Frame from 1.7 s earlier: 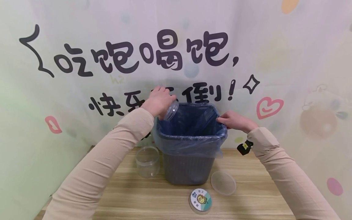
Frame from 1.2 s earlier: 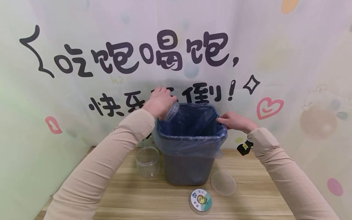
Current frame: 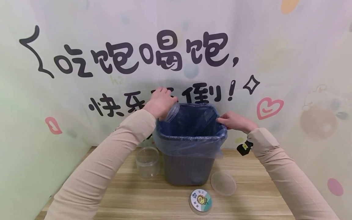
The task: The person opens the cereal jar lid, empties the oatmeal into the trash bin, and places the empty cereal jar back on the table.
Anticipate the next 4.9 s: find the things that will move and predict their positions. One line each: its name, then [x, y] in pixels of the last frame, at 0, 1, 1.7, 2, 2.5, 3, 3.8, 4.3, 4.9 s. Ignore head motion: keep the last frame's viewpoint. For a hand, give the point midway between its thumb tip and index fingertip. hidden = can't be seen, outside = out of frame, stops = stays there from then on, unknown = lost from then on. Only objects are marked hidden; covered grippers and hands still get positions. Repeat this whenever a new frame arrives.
left hand: [168, 109] [170, 109] [170, 110] [171, 109] [171, 110] [171, 110] [173, 109] [173, 102] [176, 100]

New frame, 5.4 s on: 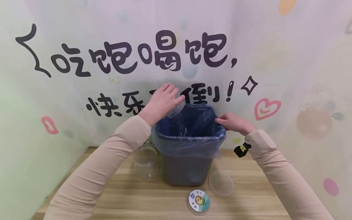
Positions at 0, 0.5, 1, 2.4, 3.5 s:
clear plastic cereal jar: [172, 105] [170, 107] [166, 102] [123, 138] hidden
left hand: [174, 99] [174, 101] [169, 94] [122, 136] unknown

